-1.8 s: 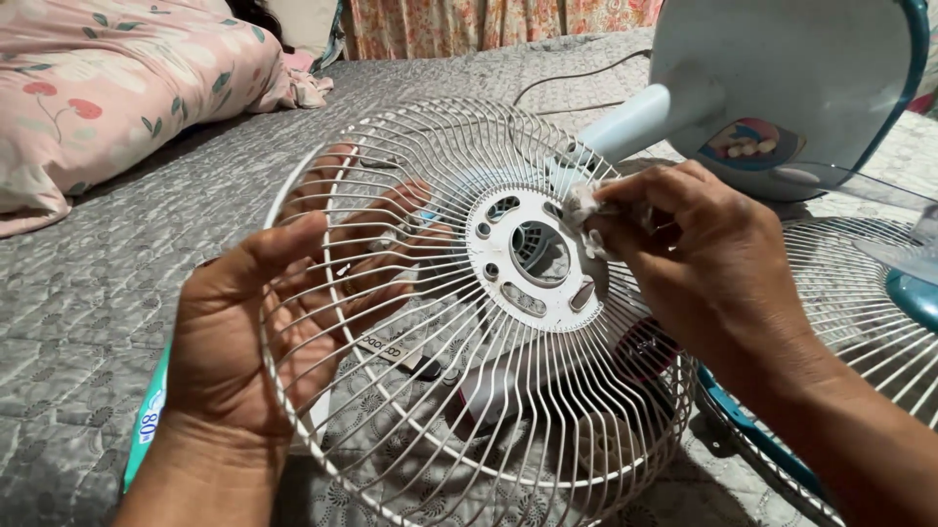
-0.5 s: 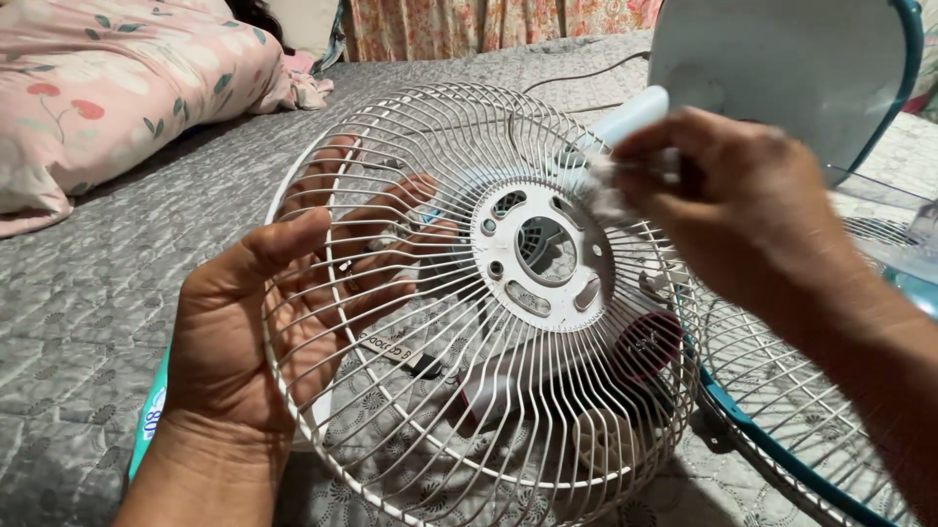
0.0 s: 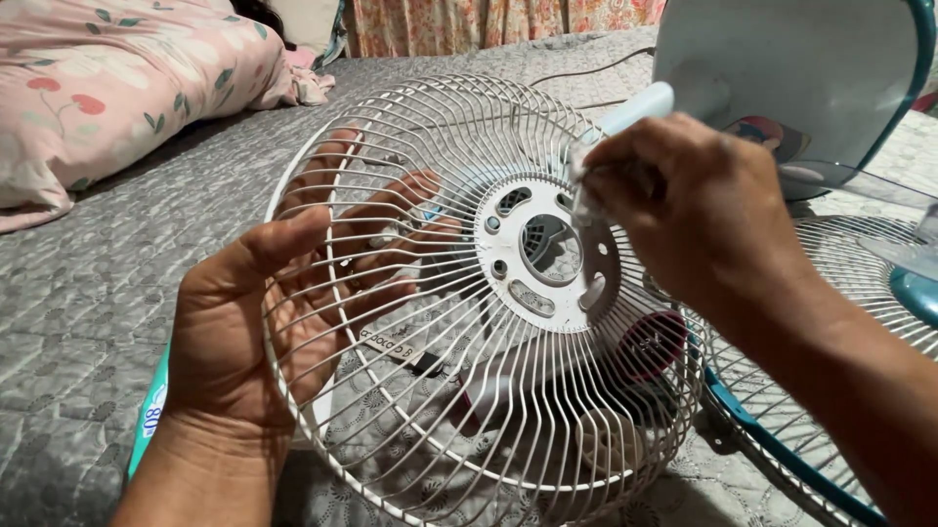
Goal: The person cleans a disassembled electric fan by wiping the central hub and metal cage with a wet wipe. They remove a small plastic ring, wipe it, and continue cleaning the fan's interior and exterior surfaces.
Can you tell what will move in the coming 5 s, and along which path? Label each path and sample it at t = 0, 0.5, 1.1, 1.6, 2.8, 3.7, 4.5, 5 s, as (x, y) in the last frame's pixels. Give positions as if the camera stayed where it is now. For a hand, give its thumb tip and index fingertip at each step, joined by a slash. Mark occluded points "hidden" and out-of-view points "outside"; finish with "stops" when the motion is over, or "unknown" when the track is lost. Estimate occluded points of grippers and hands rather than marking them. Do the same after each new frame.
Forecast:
crumpled white wet wipe: (586, 184) (595, 169) (582, 143) (565, 168) (641, 232) (563, 236) (618, 301) (652, 337)
left hand: (293, 220)/(354, 148) (310, 210)/(366, 172) (299, 210)/(366, 146) (296, 210)/(363, 185) (295, 226)/(352, 167) (303, 218)/(360, 164) (300, 215)/(360, 170) (299, 216)/(363, 179)
right hand: (600, 178)/(605, 174) (603, 148)/(610, 138) (575, 115)/(587, 114) (581, 168)/(582, 165) (641, 242)/(650, 225) (567, 214)/(561, 203) (648, 305)/(623, 285) (652, 347)/(639, 327)

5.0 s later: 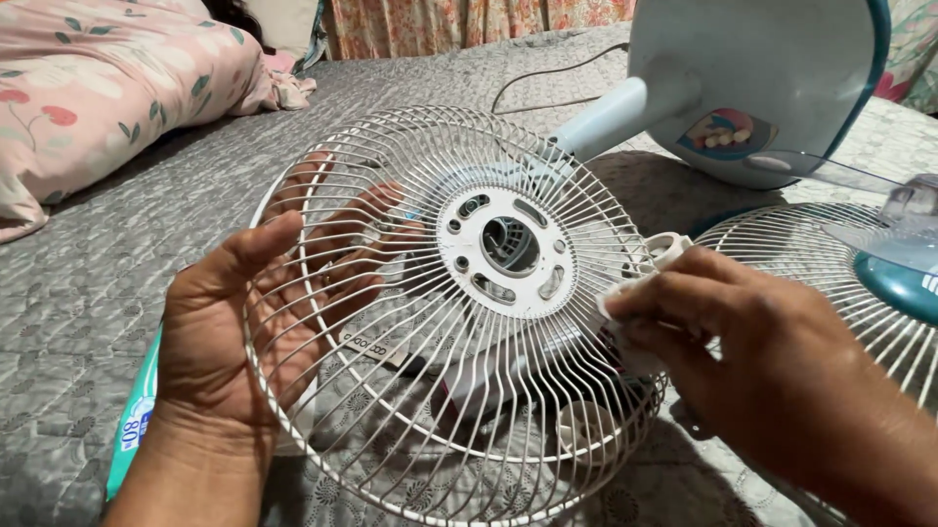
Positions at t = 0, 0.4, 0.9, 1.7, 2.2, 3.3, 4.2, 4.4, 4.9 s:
crumpled white wet wipe: (626, 328) (574, 283) (554, 308) (601, 313) (572, 312) (562, 333) (550, 317) (562, 351) (534, 329)
left hand: (273, 222)/(338, 184) (278, 222)/(340, 172) (271, 213)/(337, 177) (277, 210)/(344, 168) (272, 211)/(340, 173) (275, 224)/(335, 183) (272, 221)/(338, 189) (276, 224)/(337, 177) (277, 227)/(330, 165)
right hand: (626, 338)/(614, 319) (584, 275)/(571, 266) (553, 341)/(540, 328) (598, 327)/(584, 320) (570, 347)/(547, 319) (564, 346)/(553, 318) (556, 366)/(538, 335) (572, 381)/(548, 359) (547, 356)/(529, 321)

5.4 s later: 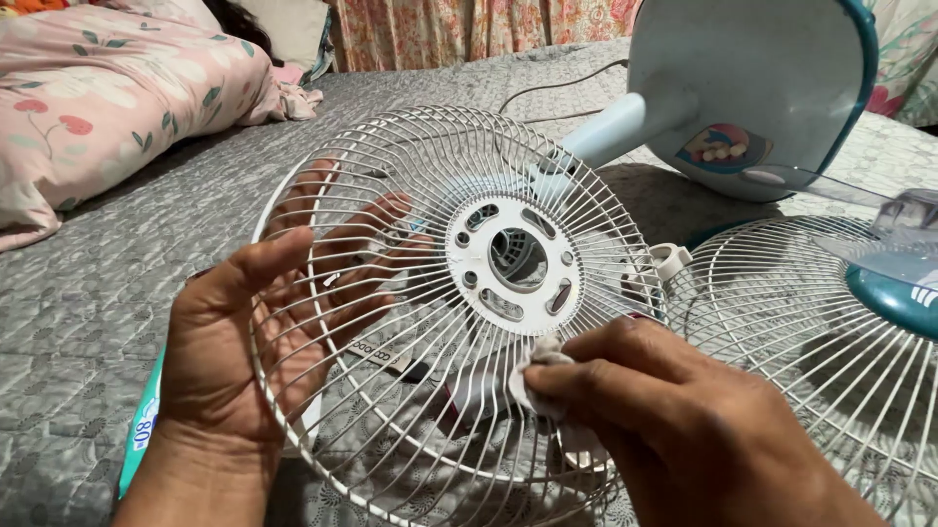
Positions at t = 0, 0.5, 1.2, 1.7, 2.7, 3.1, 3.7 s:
crumpled white wet wipe: (541, 384) (507, 361) (496, 341) (499, 364) (610, 347) (633, 367) (619, 306)
left hand: (281, 236)/(335, 175) (287, 227)/(342, 173) (281, 228)/(359, 188) (285, 236)/(350, 195) (281, 229)/(341, 170) (281, 228)/(347, 181) (284, 230)/(349, 186)
right hand: (555, 416)/(526, 388) (511, 374)/(494, 328) (516, 334)/(490, 297) (522, 366)/(489, 320) (634, 316)/(598, 280) (658, 319)/(633, 311) (657, 295)/(658, 318)

